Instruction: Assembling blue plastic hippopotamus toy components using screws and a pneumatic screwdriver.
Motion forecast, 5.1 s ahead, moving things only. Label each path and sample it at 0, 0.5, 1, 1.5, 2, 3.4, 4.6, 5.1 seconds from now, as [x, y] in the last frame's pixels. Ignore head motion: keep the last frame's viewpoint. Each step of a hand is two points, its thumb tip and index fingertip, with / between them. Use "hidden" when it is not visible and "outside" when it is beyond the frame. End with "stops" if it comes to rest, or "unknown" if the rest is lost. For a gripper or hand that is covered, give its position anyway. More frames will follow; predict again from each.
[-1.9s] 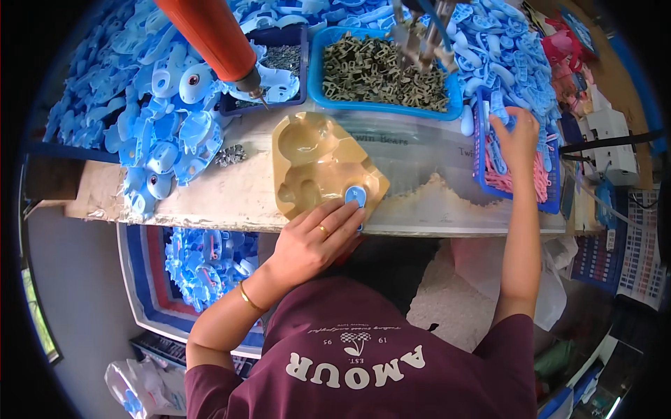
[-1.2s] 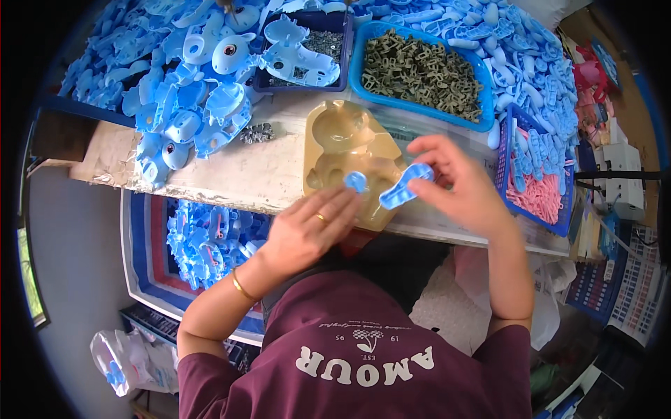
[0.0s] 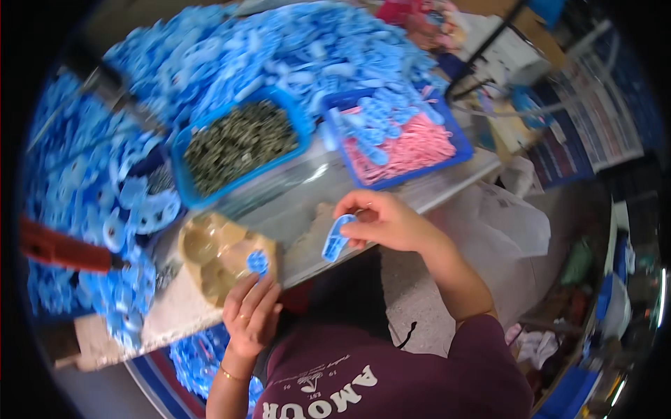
blue ribbed toy leg piece: [338, 238] [562, 130] hidden hidden hidden hidden hidden hidden
blue ribbed toy leg piece: hidden hidden hidden hidden hidden hidden [330, 27] [295, 92]
left hand: [278, 300]/[274, 286] [276, 288]/[282, 274] [284, 284]/[288, 271] [261, 293]/[263, 282] [255, 303]/[256, 294] [254, 298]/[253, 289] [251, 292]/[250, 283] [250, 299]/[248, 289]
right hand: [343, 232]/[336, 219] [556, 126]/[557, 125] [421, 147]/[419, 147] [381, 129]/[376, 125] [354, 119]/[359, 114] [349, 67]/[349, 35] [323, 40]/[318, 24] [307, 107]/[292, 90]

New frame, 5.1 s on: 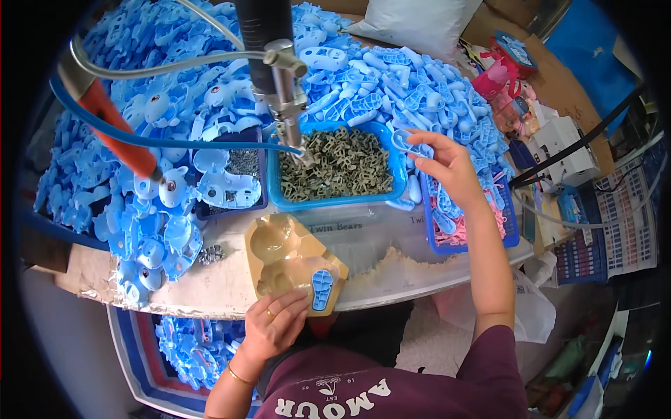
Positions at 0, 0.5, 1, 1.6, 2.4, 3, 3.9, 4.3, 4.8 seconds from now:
blue ribbed toy leg piece: [412, 146] [306, 279] [285, 292] stops
small blue plastic toy piece: hidden hidden hidden [417, 67] [258, 296] hidden hidden hidden hidden
left hand: [300, 310]/[306, 301] [284, 310]/[285, 302] [274, 304]/[275, 298] [276, 302]/[278, 295] [263, 314]/[250, 274] [198, 402]/[199, 398] [134, 375]/[133, 370] [230, 312]/[229, 304] [186, 264]/[177, 251]
right hand: [415, 162]/[407, 142] [311, 299]/[313, 282] [385, 124]/[387, 123] [410, 80]/[416, 81] [276, 317]/[274, 294] [248, 335]/[225, 321] [273, 325]/[259, 311] [344, 243]/[341, 233] [323, 273]/[320, 266]

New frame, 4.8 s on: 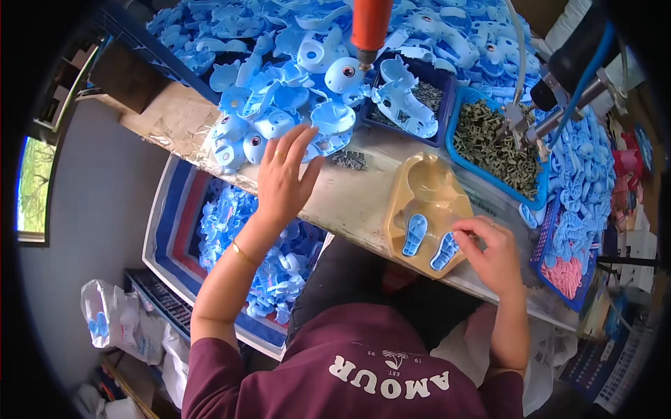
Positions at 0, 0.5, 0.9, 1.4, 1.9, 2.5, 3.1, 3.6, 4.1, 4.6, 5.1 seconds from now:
blue hippo body half shell: hidden [291, 88] [431, 192] [431, 213] stops
small olive plastic clip: hidden hidden hidden hidden hidden hidden [494, 146] [514, 168] [450, 203] [456, 217] [448, 212]
left hand: [316, 152]/[318, 134] [228, 110]/[239, 99] [363, 180]/[379, 164] [416, 246]/[430, 194] [432, 247]/[451, 210] [428, 248]/[449, 211] [426, 248]/[446, 212] [449, 235]/[471, 197] [447, 212]/[454, 200] [455, 220]/[459, 212] [449, 212]/[451, 206]
right hand: [457, 235]/[457, 228] [453, 237]/[450, 231] [454, 234]/[470, 188] [451, 259]/[467, 221] [451, 257]/[465, 221] [447, 259]/[462, 223] [498, 151]/[496, 142] [515, 169]/[512, 169] [563, 262]/[566, 256] [547, 268]/[551, 261] [572, 268]/[574, 263]

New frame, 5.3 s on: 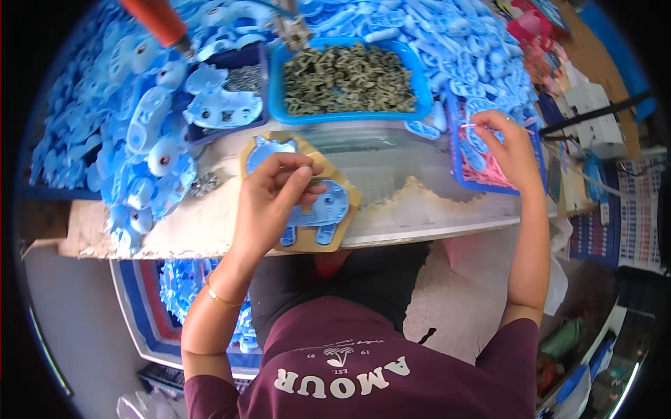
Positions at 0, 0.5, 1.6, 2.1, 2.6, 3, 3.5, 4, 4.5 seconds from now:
small olive plastic clip: [312, 169] [302, 172] [242, 171] hidden hidden hidden hidden hidden hidden
pink plastic linkage lever: [471, 126] [317, 191] [288, 206] [296, 205] [303, 205] [304, 198] [289, 204] stops
orange hanging power screwdriver: [155, 19] [155, 19] [155, 19] [155, 19] [155, 19] [155, 19] [179, 27] [227, 1] outside
left hand: [304, 168]/[308, 163] [298, 173]/[301, 179] [239, 178]/[240, 169] [287, 232]/[283, 207] [293, 236]/[287, 213] unknown
right hand: [477, 134]/[476, 127] [336, 196]/[334, 188] [298, 209]/[300, 202] [303, 203]/[305, 200] [330, 209]/[332, 202] [328, 199]/[333, 197] [137, 28]/outside [181, 68]/[198, 18] [218, 57]/[240, 24]

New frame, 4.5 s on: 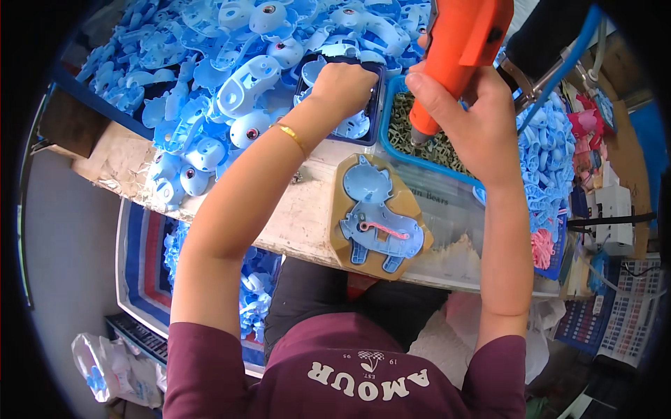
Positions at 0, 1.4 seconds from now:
orange hanging power screwdriver: [457, 52] [492, 153]
left hand: [363, 90]/[357, 91] [392, 253]/[394, 233]
right hand: [411, 83]/[427, 61] [425, 186]/[429, 158]

